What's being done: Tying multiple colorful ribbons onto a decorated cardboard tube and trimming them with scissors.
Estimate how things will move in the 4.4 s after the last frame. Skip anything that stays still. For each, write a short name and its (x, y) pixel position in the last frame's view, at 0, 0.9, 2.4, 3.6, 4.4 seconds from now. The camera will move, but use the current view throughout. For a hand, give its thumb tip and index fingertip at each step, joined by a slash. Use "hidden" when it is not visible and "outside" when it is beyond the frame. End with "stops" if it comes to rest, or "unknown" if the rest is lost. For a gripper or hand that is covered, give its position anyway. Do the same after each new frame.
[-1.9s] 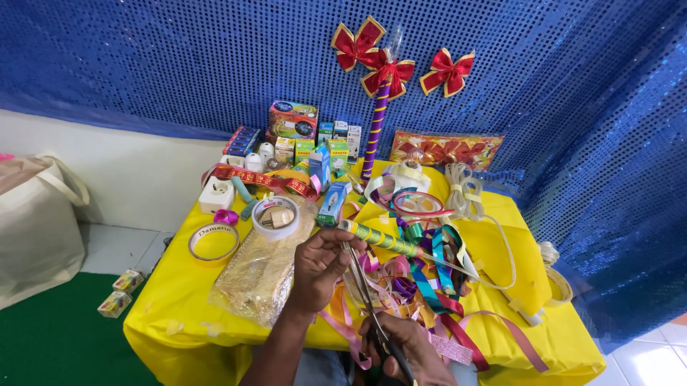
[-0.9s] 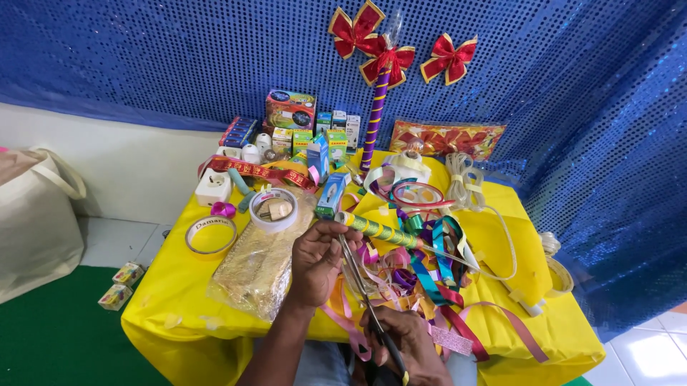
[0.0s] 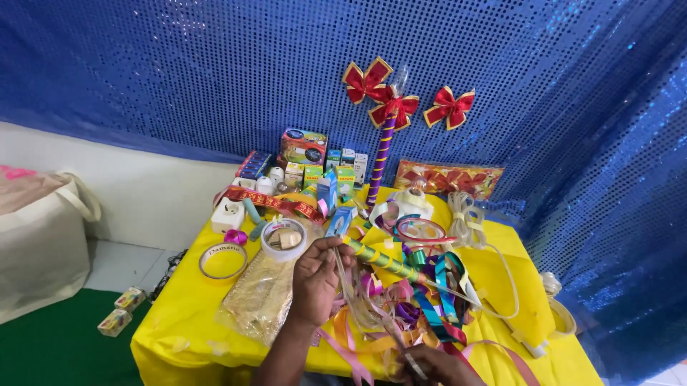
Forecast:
green tube wrapped with yellow ribbon: (383, 261) (384, 262) (397, 277) (394, 277) (401, 277)
black-handled scissors: (395, 335) (376, 323) (390, 328) stops
left hand: (333, 255)/(339, 242) (351, 271)/(358, 268) (344, 281)/(344, 280) (320, 273)/(328, 273) (343, 286)/(335, 273)
right hand: (412, 365)/(397, 358) (384, 347)/(380, 311) (355, 274)/(350, 278) (349, 265)/(344, 265) (343, 271)/(341, 275)

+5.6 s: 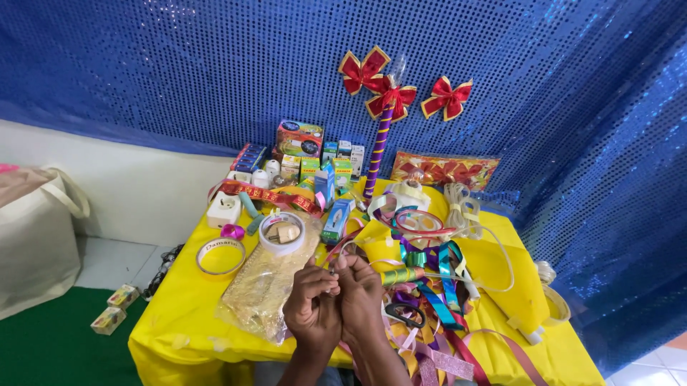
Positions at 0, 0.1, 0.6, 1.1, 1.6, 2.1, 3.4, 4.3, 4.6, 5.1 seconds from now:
green tube wrapped with yellow ribbon: (395, 277) (401, 277) (408, 276) (415, 276) (414, 277) (406, 279) (403, 277) (396, 277) (398, 277) (413, 279)
left hand: (332, 281)/(335, 285) (337, 281)/(337, 271) (351, 285)/(353, 276) (372, 285)/(378, 289) (371, 280)/(370, 286) (371, 281)/(368, 284) (333, 255)/(342, 262) (339, 286)/(350, 281) (347, 292)/(359, 291) (372, 307)/(365, 298)
right hand: (339, 258)/(337, 271) (348, 256)/(343, 265) (399, 271)/(378, 261) (379, 287)/(382, 284) (374, 289)/(375, 293) (371, 300)/(366, 306) (346, 288)/(346, 302) (387, 294)/(356, 296) (370, 295)/(365, 291) (368, 295)/(363, 295)

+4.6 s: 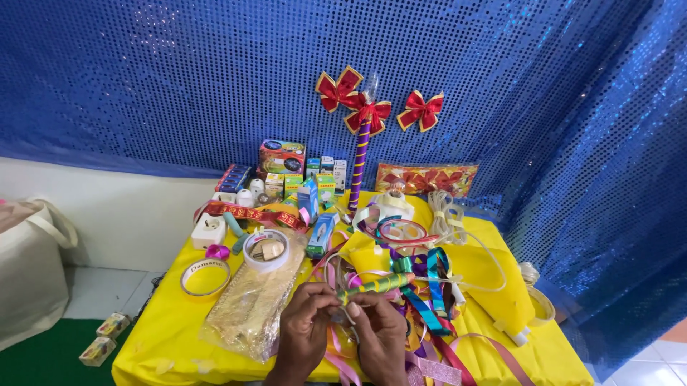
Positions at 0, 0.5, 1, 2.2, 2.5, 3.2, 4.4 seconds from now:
green tube wrapped with yellow ribbon: (378, 286) (391, 287) (390, 289) (362, 290) stops
black-handled scissors: (360, 339) (360, 339) (360, 339) (360, 339) (360, 339) (369, 328) (449, 288)
left hand: (328, 305)/(339, 303) (351, 318)/(344, 310) (339, 316)/(341, 316) (315, 281)/(316, 275) (306, 271)/(306, 265) (307, 270)/(306, 265) (302, 266)/(302, 261)
right hand: (351, 307)/(347, 303) (350, 306)/(345, 307) (346, 304)/(342, 312) (365, 335)/(376, 340) (395, 333)/(381, 331) (394, 333)/(380, 311) (471, 307)/(454, 281)

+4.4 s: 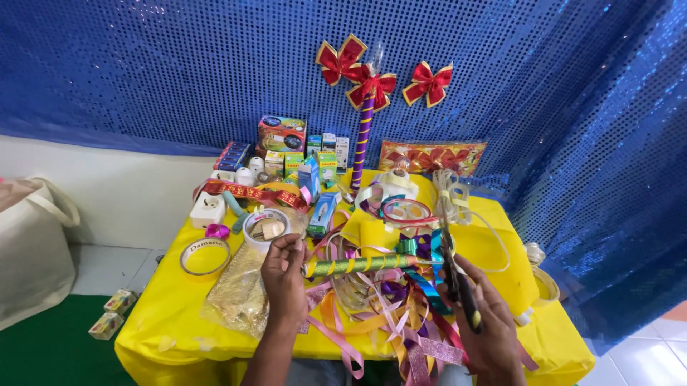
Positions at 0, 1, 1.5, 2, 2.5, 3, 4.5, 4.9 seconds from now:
green tube wrapped with yellow ribbon: (361, 265) (363, 269) (361, 272) (358, 262) (359, 257) (359, 257) (362, 251) (361, 249)
black-handled scissors: (452, 268) (429, 265) (415, 272) (395, 278) (382, 273) (372, 267) (368, 291) (359, 303)
left hand: (301, 244)/(301, 240) (312, 261)/(312, 264) (313, 278)/(314, 280) (306, 280)/(300, 260) (295, 263)/(288, 258) (298, 269)/(288, 253) (316, 268)/(294, 233) (317, 263)/(291, 229)
right hand: (473, 287)/(457, 260) (438, 291)/(430, 257) (423, 284)/(416, 262) (407, 301)/(404, 258) (391, 305)/(391, 262) (385, 307)/(385, 267) (364, 318)/(364, 283) (353, 339)/(353, 305)

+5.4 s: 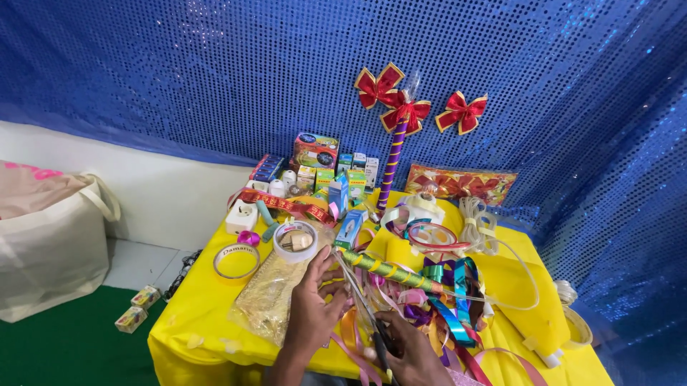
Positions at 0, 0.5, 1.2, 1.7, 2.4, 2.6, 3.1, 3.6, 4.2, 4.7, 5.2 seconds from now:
green tube wrapped with yellow ribbon: (390, 271) (392, 275) (390, 278) (390, 284) (399, 289) stops
left hand: (350, 290)/(324, 246) (349, 295)/(321, 246) (336, 280)/(333, 267) (343, 282)/(335, 278) (354, 287)/(353, 279) (348, 287)/(353, 284) (346, 283)/(350, 282) (347, 284)/(352, 287) (349, 287)/(353, 291) (351, 289)/(352, 288) (354, 290)/(354, 291)
right hand: (361, 349)/(369, 320) (353, 344)/(367, 318) (352, 347)/(369, 318) (355, 347)/(370, 318) (357, 343)/(367, 319) (355, 349)/(369, 319) (351, 347)/(364, 318) (352, 350)/(361, 315) (356, 351)/(363, 320) (345, 348)/(357, 317) (350, 346)/(360, 317)

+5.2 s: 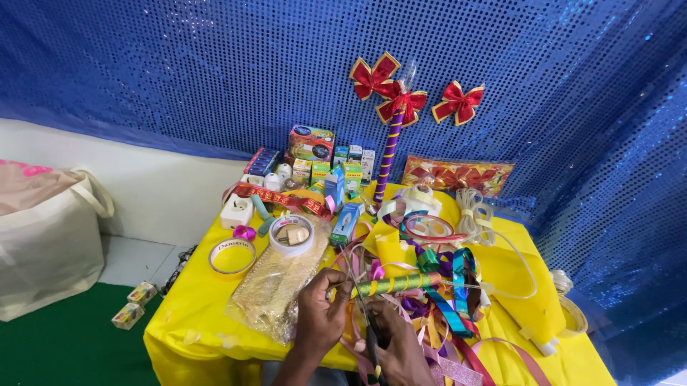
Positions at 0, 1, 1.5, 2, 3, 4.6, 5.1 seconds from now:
green tube wrapped with yellow ribbon: (392, 284) (388, 285) (387, 285) (387, 284) (390, 280) (400, 297) (404, 276)
black-handled scissors: (367, 320) (369, 319) (369, 319) (370, 319) (381, 315) hidden (387, 312)
left hand: (351, 283)/(351, 284) (343, 279)/(343, 271) (343, 279)/(346, 282) (340, 274)/(344, 278) (344, 269)/(345, 261) (358, 285)/(359, 279) (367, 273)/(367, 269)
right hand: (348, 339)/(357, 310) (347, 344)/(356, 318) (353, 339)/(354, 321) (358, 343)/(357, 318) (362, 340)/(381, 316) unknown

